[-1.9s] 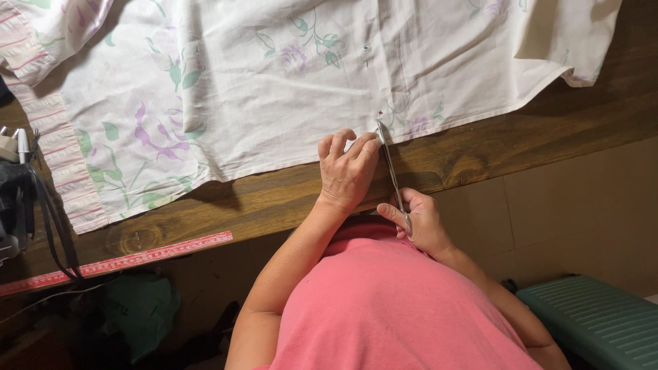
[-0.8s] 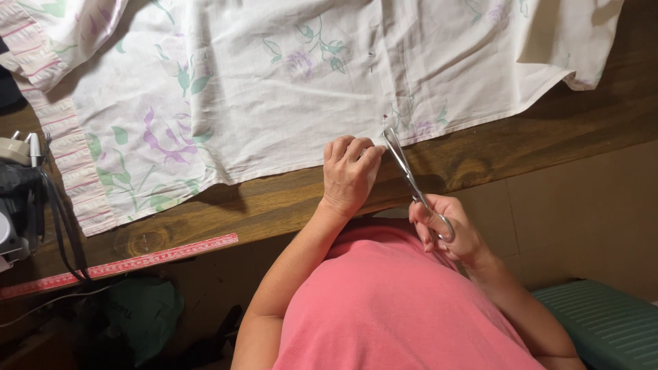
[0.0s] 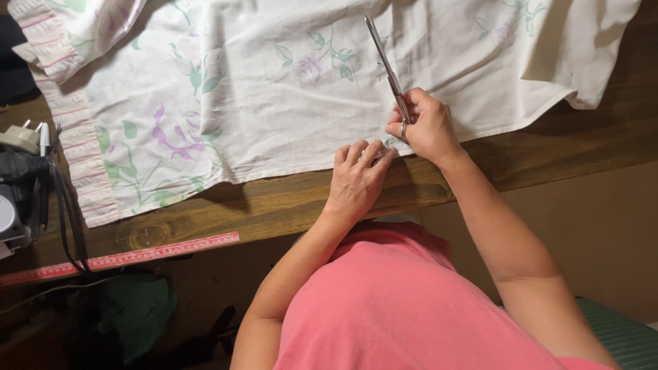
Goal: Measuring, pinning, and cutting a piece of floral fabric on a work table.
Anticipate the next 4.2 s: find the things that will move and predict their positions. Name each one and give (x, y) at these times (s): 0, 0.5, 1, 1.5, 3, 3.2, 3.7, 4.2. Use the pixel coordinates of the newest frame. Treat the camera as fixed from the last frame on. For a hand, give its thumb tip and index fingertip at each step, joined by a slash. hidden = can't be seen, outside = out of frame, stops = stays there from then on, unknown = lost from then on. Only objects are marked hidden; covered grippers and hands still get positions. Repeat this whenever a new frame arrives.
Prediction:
white floral fabric: (308, 87) (307, 92) (313, 89) (314, 87) (319, 75) stops
metal scissors: (391, 78) (466, 54) (420, 197) (400, 168) (393, 132) (393, 131) (392, 127) (392, 122)
red-headed sewing pin: (390, 134) (431, 95) (439, 89) stops
right hand: (391, 126)/(396, 109) (441, 83)/(457, 69) (418, 223)/(418, 230) (388, 184)/(394, 201) (380, 146)/(386, 164) (380, 145)/(387, 162) (378, 138)/(387, 157) (377, 132)/(385, 150)

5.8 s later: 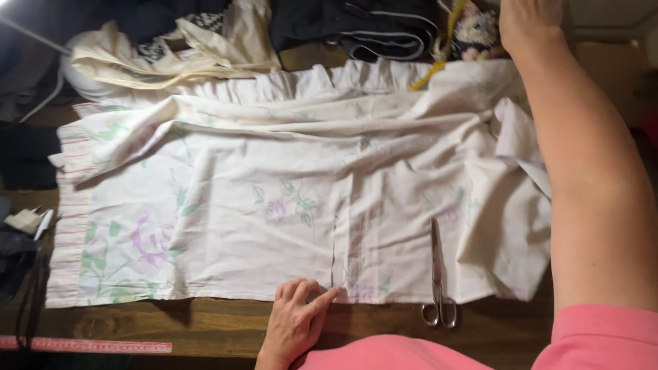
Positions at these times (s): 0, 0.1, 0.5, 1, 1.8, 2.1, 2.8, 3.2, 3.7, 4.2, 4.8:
white floral fabric: (303, 190) (299, 191) (296, 194) (283, 212) (275, 214) (268, 217) (273, 210) stops
metal scissors: (438, 280) (438, 280) (438, 280) (438, 280) (438, 280) (438, 280) (438, 280) (438, 280) (438, 280) (438, 280) (402, 267)
crocheted pincushion with yarn tassel: (477, 33) (468, 27) (461, 39) (430, 99) (388, 179) (388, 179) (388, 179) (388, 179) (382, 180) (448, 181) (430, 197)
left hand: (323, 304)/(338, 286) (324, 303)/(329, 277) (321, 298)/(329, 292) (317, 303)/(322, 298) (334, 317)/(338, 276) (319, 293)/(312, 251) (321, 284)/(327, 257) (321, 284)/(326, 258) (318, 273)/(313, 245) (295, 242)/(278, 203) (391, 250)/(386, 200)

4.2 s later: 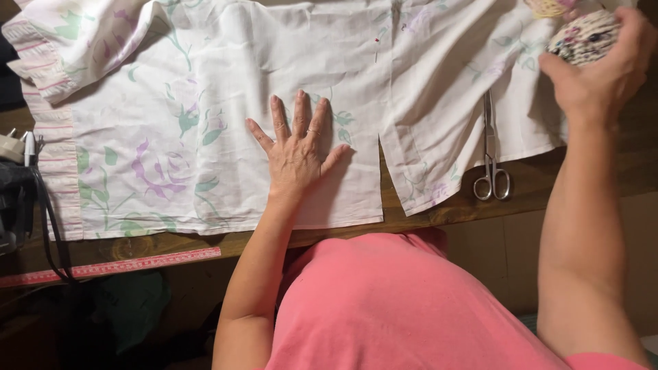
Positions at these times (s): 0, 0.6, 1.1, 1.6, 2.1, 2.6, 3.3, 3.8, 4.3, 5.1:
white floral fabric: (324, 113) (321, 110) (323, 111) (323, 112) (324, 109) (324, 110) (319, 106) (318, 108) (317, 107) (327, 95)
metal scissors: (490, 152) (486, 171) (506, 229) (406, 206) (412, 200) (395, 175) (388, 150) (386, 154) (386, 130) (384, 101)
crocheted pincushion with yarn tassel: (583, 39) (579, 61) stops
left hand: (349, 149)/(323, 100) (473, 150)/(471, 84) (422, 170)/(414, 160) (370, 198)/(368, 196) (366, 198)/(363, 198) (371, 205)/(367, 206) (375, 212)/(373, 211) stops
right hand: (538, 58)/(610, 16) (483, 206)/(490, 190) (487, 261)/(483, 243) (402, 234)/(394, 233) (407, 223)/(403, 230) (386, 193)/(384, 204) (380, 166)/(378, 183) (372, 169)/(380, 187) (375, 144)/(379, 165) (372, 109)/(378, 136)

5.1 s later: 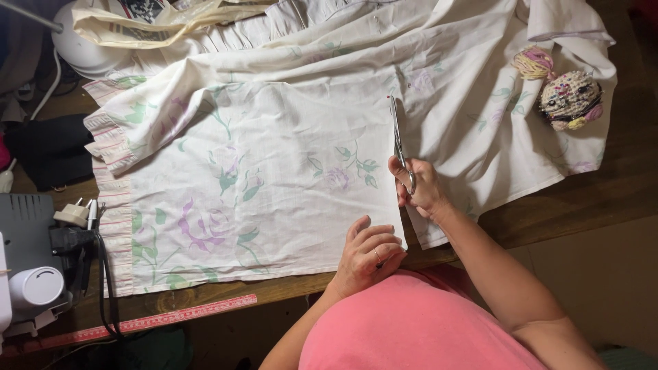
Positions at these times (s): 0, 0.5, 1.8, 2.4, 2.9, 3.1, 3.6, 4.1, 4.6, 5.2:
white floral fabric: (350, 149) (347, 147) (344, 145) (345, 161) (335, 137) (339, 132) (342, 127) (341, 123) (337, 135) (334, 135)
metal scissors: (400, 149) (399, 149) (398, 128) (538, 159) (520, 131) (430, 91) (434, 73) (436, 60) (420, 160) (396, 137)
left hand: (404, 253)/(401, 252) (404, 254)/(401, 253) (379, 244)/(356, 190) (268, 184)/(228, 147) (311, 174)/(273, 126) (344, 183)/(311, 130) (333, 67)/(331, 52) (329, 48)/(312, 17) (431, 222)/(435, 178) (427, 228)/(432, 190)
right hand: (390, 157)/(398, 180) (384, 159)/(398, 177) (386, 136)/(396, 156) (515, 178)/(549, 147) (499, 156)/(529, 133) (426, 117)/(439, 81) (423, 98)/(443, 62) (425, 93)/(449, 67) (426, 175)/(432, 192) (390, 148)/(399, 168)

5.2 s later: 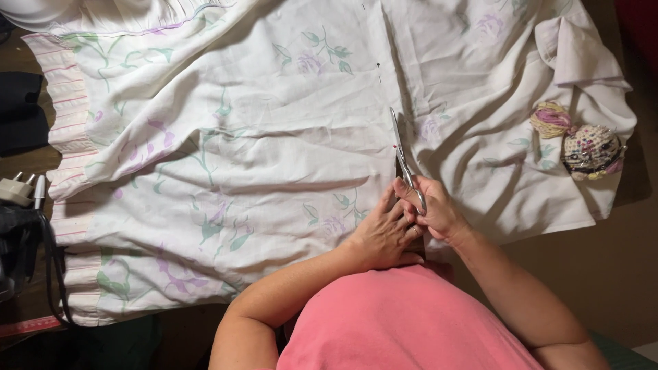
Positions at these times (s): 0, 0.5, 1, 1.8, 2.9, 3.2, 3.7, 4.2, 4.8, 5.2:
white floral fabric: (334, 144) (334, 141) (334, 137) (332, 133) (335, 131) (341, 127) (338, 134) (338, 128) (331, 117) (327, 131)
metal scissors: (405, 164) (404, 163) (401, 143) (395, 119) (389, 93) (386, 72) (485, 93) (483, 59) (465, 21) (415, 178)
left hand: (421, 262)/(431, 222) (421, 263)/(428, 221) (421, 260)/(435, 217) (420, 256)/(440, 214) (412, 236)/(438, 216) (421, 236)/(441, 218) (283, 135)/(246, 87) (283, 91)/(268, 66) (321, 64)/(312, 29) (417, 233)/(427, 191)
right hand: (398, 178)/(403, 198) (394, 177)/(400, 196) (390, 155)/(396, 174) (383, 126)/(395, 145) (374, 99)/(387, 118) (378, 82)/(387, 105) (464, 113)/(485, 86) (455, 77)/(473, 50) (435, 68)/(472, 52) (420, 195)/(424, 212)

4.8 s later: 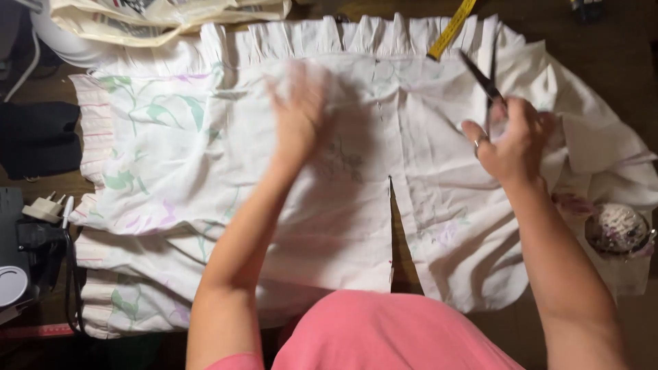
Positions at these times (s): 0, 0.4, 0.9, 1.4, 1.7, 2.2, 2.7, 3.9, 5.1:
white floral fabric: (344, 170) (339, 181) (340, 184) (342, 179) (339, 175) (335, 182) (339, 183) (334, 174) (337, 176)
metal scissors: (490, 92) (422, 241) (404, 221) (461, 70) (468, 85) (420, 244) (402, 214) (393, 185) (385, 150)
left hand: (340, 116)/(334, 84) (418, 297)/(433, 255) (409, 303)/(418, 283) (290, 115)/(261, 77) (296, 112)/(252, 70) (402, 297)/(417, 252) (399, 298)/(413, 255) stops
right hand: (454, 134)/(495, 122) (424, 262)/(428, 276) (399, 238)/(404, 254) (444, 105)/(465, 85) (449, 113)/(478, 89) (420, 266)/(419, 276) (395, 230)/(397, 245) (383, 196)/(391, 216) (373, 160)/(385, 176)

